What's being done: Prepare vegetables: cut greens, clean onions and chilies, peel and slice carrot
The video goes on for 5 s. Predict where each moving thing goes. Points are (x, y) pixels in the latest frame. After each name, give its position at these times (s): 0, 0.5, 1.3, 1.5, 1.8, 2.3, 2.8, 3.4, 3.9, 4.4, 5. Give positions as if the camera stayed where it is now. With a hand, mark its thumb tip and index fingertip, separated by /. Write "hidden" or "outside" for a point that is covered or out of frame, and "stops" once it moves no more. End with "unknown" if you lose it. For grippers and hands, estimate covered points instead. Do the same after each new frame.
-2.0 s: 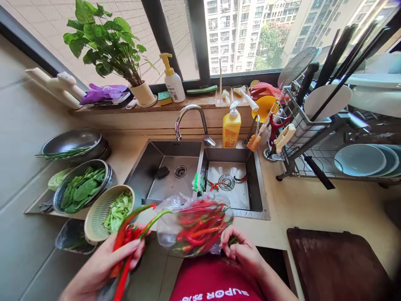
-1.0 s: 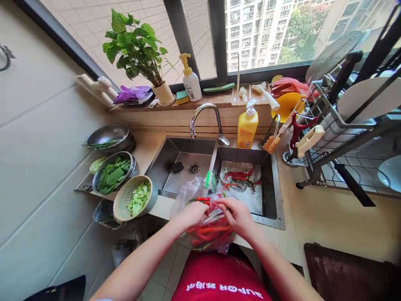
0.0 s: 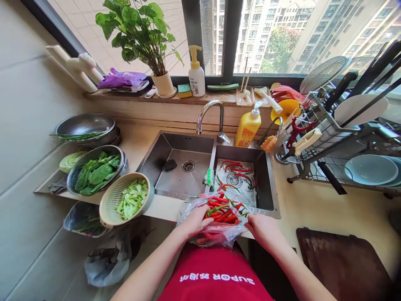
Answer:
clear plastic bag of chilies: (217, 217) (210, 217) (209, 214) (209, 214) (209, 214) (209, 214) (209, 214) (210, 220) (207, 221) (212, 213) (212, 213)
small green chili: hidden (211, 213) (210, 218) (211, 220) (212, 222) (210, 233) (217, 224) (234, 220) hidden hidden hidden
handful of long red and green chilies: hidden hidden hidden hidden hidden hidden hidden (211, 205) (187, 203) (186, 209) (218, 208)
left hand: (212, 219)/(211, 216) (210, 226)/(209, 221) (211, 226)/(213, 222) (211, 224)/(215, 222) (212, 226)/(215, 226) (211, 238)/(210, 242) (214, 235)/(217, 238) (205, 208)/(207, 206) (187, 204)/(188, 202) (183, 201)/(185, 199) (223, 201)/(221, 202)
right hand: (248, 224)/(250, 227) (210, 215)/(211, 220) (213, 216)/(213, 219) (211, 218)/(213, 221) (215, 222)/(218, 223) (223, 243)/(227, 247) (214, 226)/(216, 228) (224, 215)/(220, 216) (223, 217)/(220, 215) (207, 224)/(207, 226) (227, 222)/(227, 230)

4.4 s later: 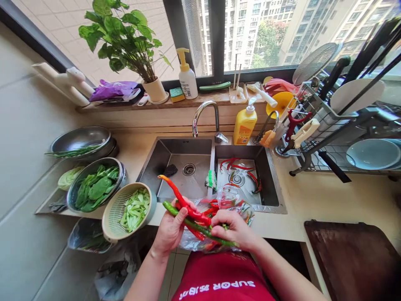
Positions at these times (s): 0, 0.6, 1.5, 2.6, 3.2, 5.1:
clear plastic bag of chilies: (218, 217) (218, 217) (219, 224) (200, 277) outside (122, 134)
handful of long red and green chilies: (190, 216) (223, 210) hidden hidden hidden hidden
left hand: (186, 208)/(188, 205) (227, 203)/(226, 204) (193, 219)/(186, 210) outside unknown
right hand: (214, 229)/(213, 231) (234, 224)/(235, 232) (261, 208)/(256, 204) (213, 277)/(210, 271) outside (56, 154)/(62, 158)

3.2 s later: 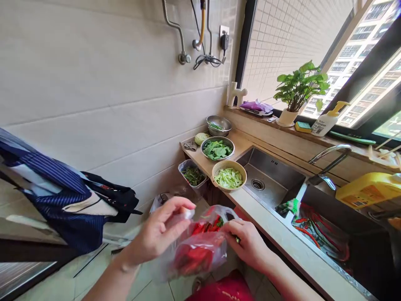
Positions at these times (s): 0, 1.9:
clear plastic bag of chilies: (197, 244) (231, 129)
left hand: (188, 224)/(193, 212) (182, 150)/(182, 156)
right hand: (227, 233)/(220, 236) (219, 123)/(218, 126)

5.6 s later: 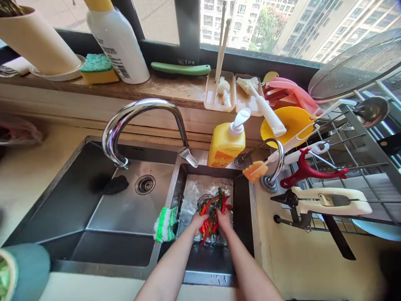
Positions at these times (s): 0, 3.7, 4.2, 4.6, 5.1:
bunch of red and green chilies: (211, 214) (211, 210) (207, 203) (200, 212) (194, 221)
left hand: (209, 212)/(209, 212) (212, 198)/(213, 200) (212, 201)/(212, 197) (198, 200)/(199, 199) (184, 202)/(189, 193)
right hand: (218, 209)/(217, 208) (216, 197)/(214, 197) (215, 202)/(211, 192) (227, 202)/(221, 201) (229, 266)/(226, 256)

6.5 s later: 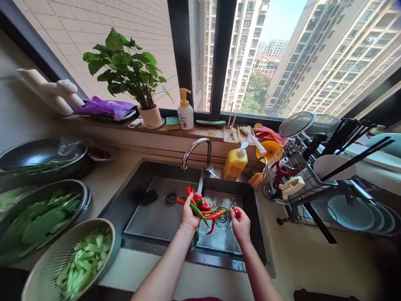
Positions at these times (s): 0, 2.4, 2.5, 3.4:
bunch of red and green chilies: (200, 207) (153, 236) (155, 236) (163, 212)
round metal sink strainer: (222, 217) (221, 215) (221, 217) (230, 214)
left hand: (194, 194)/(198, 194) (156, 231)/(152, 221) (158, 230)/(154, 220) (166, 203)/(167, 195)
right hand: (231, 210)/(232, 212) (222, 215)/(222, 214) (223, 216)/(222, 214) (232, 211)/(233, 213)

